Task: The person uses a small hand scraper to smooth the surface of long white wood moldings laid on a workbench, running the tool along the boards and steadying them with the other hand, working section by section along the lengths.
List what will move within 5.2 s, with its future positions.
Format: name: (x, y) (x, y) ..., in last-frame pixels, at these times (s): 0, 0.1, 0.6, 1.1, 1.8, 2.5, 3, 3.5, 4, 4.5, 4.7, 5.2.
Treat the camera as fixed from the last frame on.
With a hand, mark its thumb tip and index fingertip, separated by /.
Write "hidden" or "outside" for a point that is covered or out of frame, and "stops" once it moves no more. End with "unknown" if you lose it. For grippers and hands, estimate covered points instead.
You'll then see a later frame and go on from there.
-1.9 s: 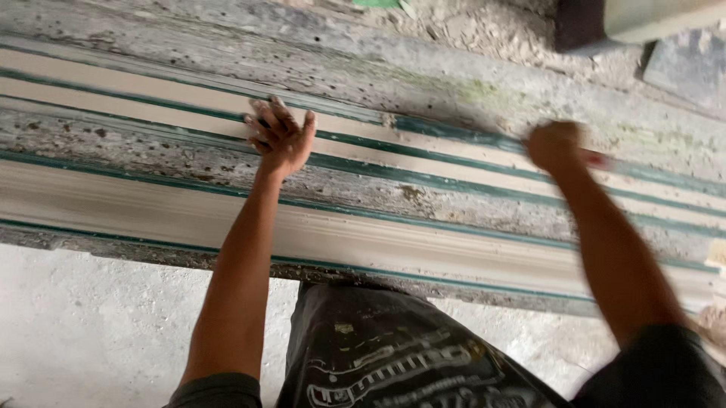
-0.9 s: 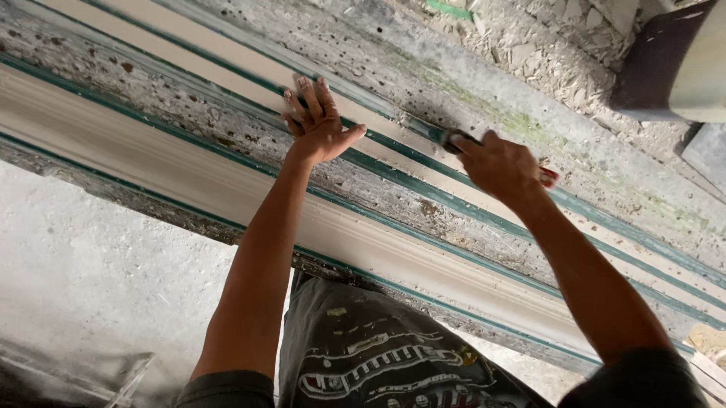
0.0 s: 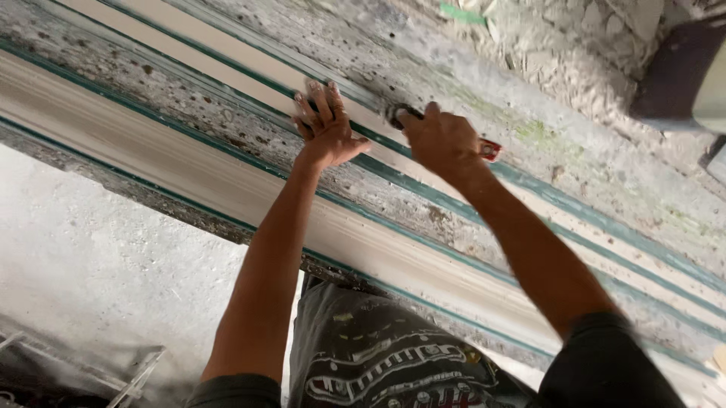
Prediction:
small hand scraper with red and black handle: (442, 131) (476, 148) (487, 152) (396, 94) (526, 183) (456, 149) (444, 131) (429, 125) (421, 111) (391, 92) (430, 118) (433, 120)
left hand: (373, 140)/(329, 81) (373, 141)/(329, 82) (372, 143)/(330, 83) (373, 141)/(330, 84) (371, 145)/(329, 86) (279, 77)/(220, 40) (274, 77)/(194, 20) (276, 86)/(198, 25) (277, 92)/(202, 32) (280, 92)/(213, 39) (280, 92)/(207, 33) (284, 93)/(204, 29)
right hand: (412, 133)/(407, 117) (439, 146)/(432, 132) (447, 148)/(443, 133) (375, 96)/(384, 100) (487, 173)/(487, 153) (415, 138)/(416, 121) (400, 123)/(401, 109) (386, 121)/(389, 104) (377, 107)/(378, 90) (354, 96)/(356, 76) (384, 116)/(384, 95) (386, 117)/(388, 100)

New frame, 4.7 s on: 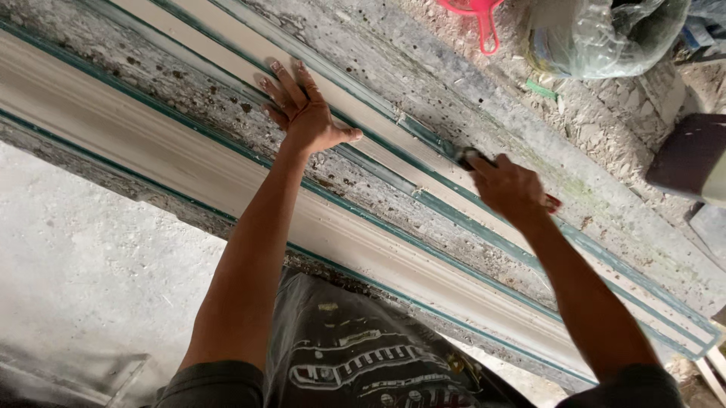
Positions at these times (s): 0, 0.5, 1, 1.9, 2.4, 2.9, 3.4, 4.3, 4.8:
small hand scraper with red and black handle: (509, 180) (510, 181) (514, 190) (441, 134) (457, 141) (461, 123) (385, 79) (525, 273) (495, 250)
left hand: (357, 134)/(295, 72) (360, 134)/(294, 69) (361, 134)/(295, 69) (362, 134)/(295, 67) (365, 134)/(298, 66) (366, 136)/(300, 69) (363, 134)/(300, 66) (348, 129)/(280, 56) (343, 125)/(278, 57)
right hand: (465, 171)/(463, 152) (465, 172)/(464, 155) (470, 179)/(468, 160) (405, 135)/(400, 116) (412, 134)/(410, 116) (423, 112)/(422, 95) (364, 79)/(369, 70) (506, 256)/(509, 240) (466, 240)/(465, 219)

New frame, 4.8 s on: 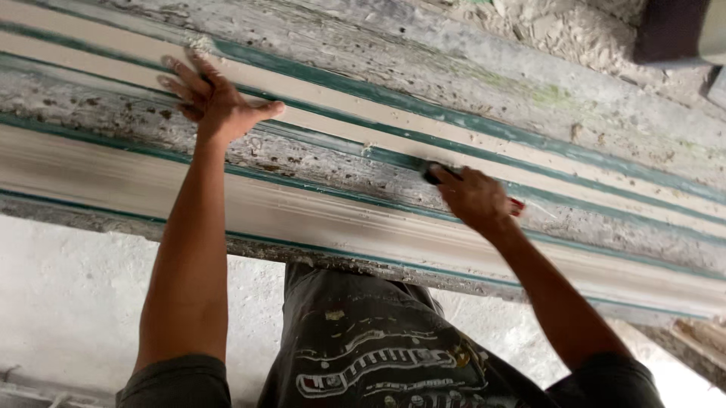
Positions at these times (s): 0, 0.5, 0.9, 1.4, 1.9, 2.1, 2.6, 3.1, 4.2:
small hand scraper with red and black handle: (473, 189) (416, 165) (357, 150) (391, 161) (396, 172) (375, 158) (273, 133) (250, 122) (220, 119)
left hand: (279, 105)/(188, 56) (285, 105)/(190, 52) (286, 107)/(196, 56) (287, 109)/(201, 62) (265, 73)/(208, 58) (266, 70)/(215, 57) (196, 56)/(173, 48) (134, 48)/(67, 23) (125, 41)/(91, 31)
right hand: (440, 188)/(433, 165) (380, 167)/(369, 149) (337, 158)/(320, 138) (364, 169)/(349, 144) (357, 170)/(344, 152) (343, 164)/(336, 141) (257, 146)/(250, 129) (226, 127)/(207, 104) (183, 124)/(178, 100)

